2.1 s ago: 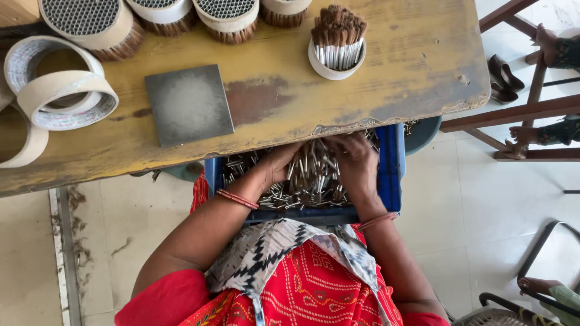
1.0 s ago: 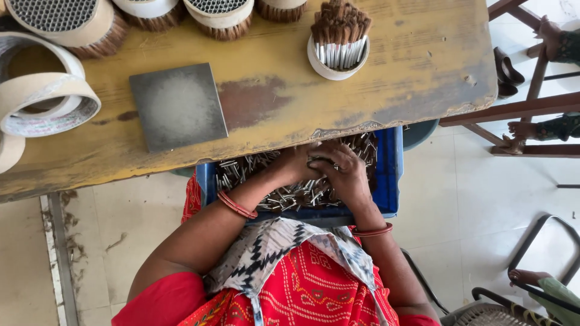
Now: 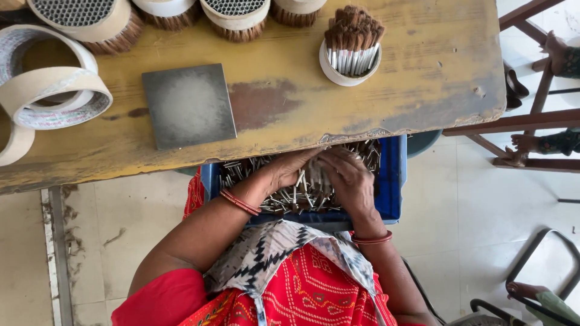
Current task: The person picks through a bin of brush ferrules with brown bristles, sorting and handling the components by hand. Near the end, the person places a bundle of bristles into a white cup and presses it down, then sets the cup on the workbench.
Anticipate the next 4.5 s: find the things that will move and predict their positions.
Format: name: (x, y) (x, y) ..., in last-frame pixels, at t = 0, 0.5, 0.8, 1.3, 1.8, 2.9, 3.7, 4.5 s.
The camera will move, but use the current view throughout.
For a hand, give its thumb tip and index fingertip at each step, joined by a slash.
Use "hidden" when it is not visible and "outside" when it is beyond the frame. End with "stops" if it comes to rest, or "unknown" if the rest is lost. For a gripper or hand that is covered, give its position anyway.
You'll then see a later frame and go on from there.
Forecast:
bundle of brown-bristled ferrules: (314, 169) (318, 162) (311, 170) (314, 169) (309, 161) (318, 156) (309, 164) (314, 155)
left hand: (322, 145)/(330, 144) (326, 176)/(328, 153) (325, 150)/(328, 140) (331, 160)/(332, 143) (309, 133)/(318, 134) (324, 165)/(323, 141) (313, 135)/(320, 135) (326, 159)/(327, 151)
right hand: (337, 161)/(331, 151) (332, 164)/(326, 157) (319, 176)/(321, 162) (348, 159)/(342, 150) (310, 177)/(322, 142) (327, 168)/(321, 160) (307, 183)/(327, 143) (323, 195)/(328, 186)

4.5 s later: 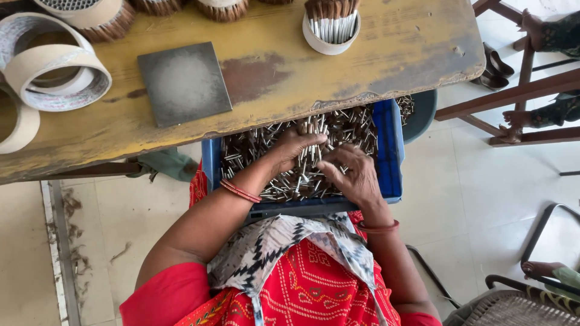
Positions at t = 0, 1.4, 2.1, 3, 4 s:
bundle of brown-bristled ferrules: (311, 138) (303, 140) (317, 140) (317, 155) (309, 135)
left hand: (323, 139)/(323, 134) (318, 132)/(319, 128) (330, 154)/(330, 128) (328, 161)/(338, 146) (320, 120)/(321, 117)
right hand: (322, 164)/(326, 156) (311, 161)/(316, 148) (326, 148)/(324, 138) (301, 172)/(312, 125) (316, 170)/(298, 158)

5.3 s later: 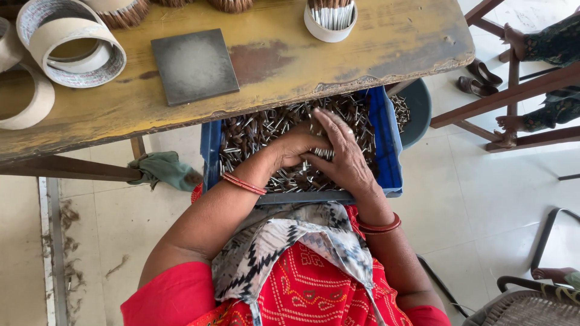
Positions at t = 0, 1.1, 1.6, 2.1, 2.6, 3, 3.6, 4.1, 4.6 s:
bundle of brown-bristled ferrules: (320, 139) (315, 120) (317, 124) (322, 141) (322, 145) (336, 143) (335, 147) (317, 125) (336, 141)
left hand: (330, 147)/(337, 128) (330, 135)/(324, 116) (331, 123)/(335, 110) (333, 152)/(342, 134) (333, 155)/(335, 132) (340, 156)/(349, 108) (339, 157)/(350, 104) (332, 123)/(330, 118) (339, 160)/(350, 114)
right hand: (306, 159)/(316, 111) (324, 142)/(332, 118) (342, 138)/(343, 130) (307, 168)/(323, 112) (313, 163)/(315, 118) (342, 128)/(342, 123) (336, 135)/(336, 130) (330, 138)/(334, 130) (347, 127)/(346, 123)

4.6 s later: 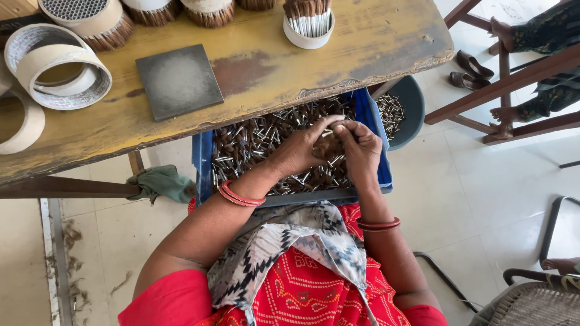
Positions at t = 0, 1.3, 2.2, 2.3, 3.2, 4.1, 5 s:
bundle of brown-bristled ferrules: (328, 143) (319, 139) (316, 142) (316, 142) (316, 129) (321, 139) (324, 143)
left hand: (332, 162)/(340, 115) (332, 143)/(337, 130) (330, 154)/(337, 138) (327, 157)/(333, 137) (331, 143)/(333, 126) (329, 149)/(331, 100) (334, 155)/(342, 111)
right hand: (338, 128)/(337, 125) (305, 163)/(333, 114) (309, 162)/(312, 115) (304, 163)/(312, 115) (337, 133)/(340, 126) (334, 132)/(333, 124) (334, 133)/(333, 128)

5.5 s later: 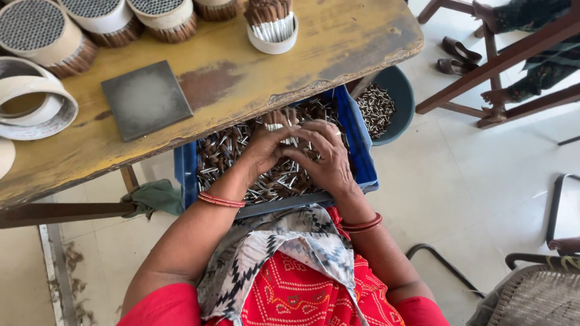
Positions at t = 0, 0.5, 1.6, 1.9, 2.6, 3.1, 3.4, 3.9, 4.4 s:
white cup of brush heads: (273, 32) (273, 32) (259, 5) (271, 18) (283, 47) stops
bundle of brown-bristled ferrules: (281, 126) (294, 142) (280, 2) (270, 9) hidden hidden hidden hidden hidden
handful of brown-bristled ferrules: hidden hidden hidden hidden hidden hidden (307, 132) (285, 142) (290, 134)
left hand: (296, 127)/(292, 114) (307, 158)/(310, 134) (272, 32)/outside (280, 44)/outside (268, 121)/(270, 77) (316, 147)/(338, 141) (292, 139)/(295, 133) (300, 149)/(301, 137) (301, 150)/(285, 120)
right hand: (288, 155)/(295, 130) (290, 165)/(289, 120) outside (249, 2)/outside (312, 42)/(313, 21) (335, 122)/(337, 110) (331, 121)/(334, 107) (296, 133)/(294, 123) (289, 138)/(301, 105)

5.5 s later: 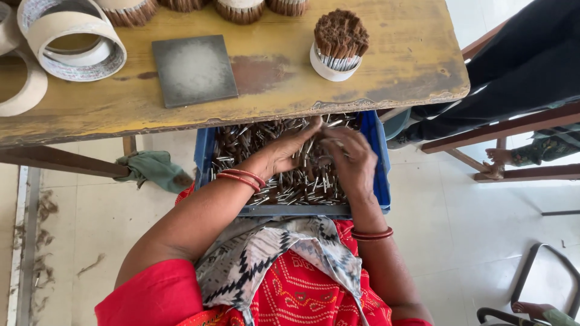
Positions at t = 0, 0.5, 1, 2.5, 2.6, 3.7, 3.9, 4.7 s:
handful of brown-bristled ferrules: (310, 149) (314, 145) (314, 137) (315, 137) (312, 139) (305, 142) (307, 146) (310, 140)
left hand: (322, 131)/(328, 133) (322, 166)/(317, 146) (325, 152)/(319, 134) (322, 157)/(314, 134) (317, 158)/(320, 131) (313, 123)/(319, 125) (313, 121)/(318, 125) (326, 138)/(327, 129)
right hand: (337, 139)/(338, 127) (317, 153)/(316, 143) (327, 139)/(329, 130) (325, 139)/(332, 121) (315, 149)/(315, 132) (305, 165)/(296, 150) (332, 149)/(330, 140) (339, 139)/(338, 132)

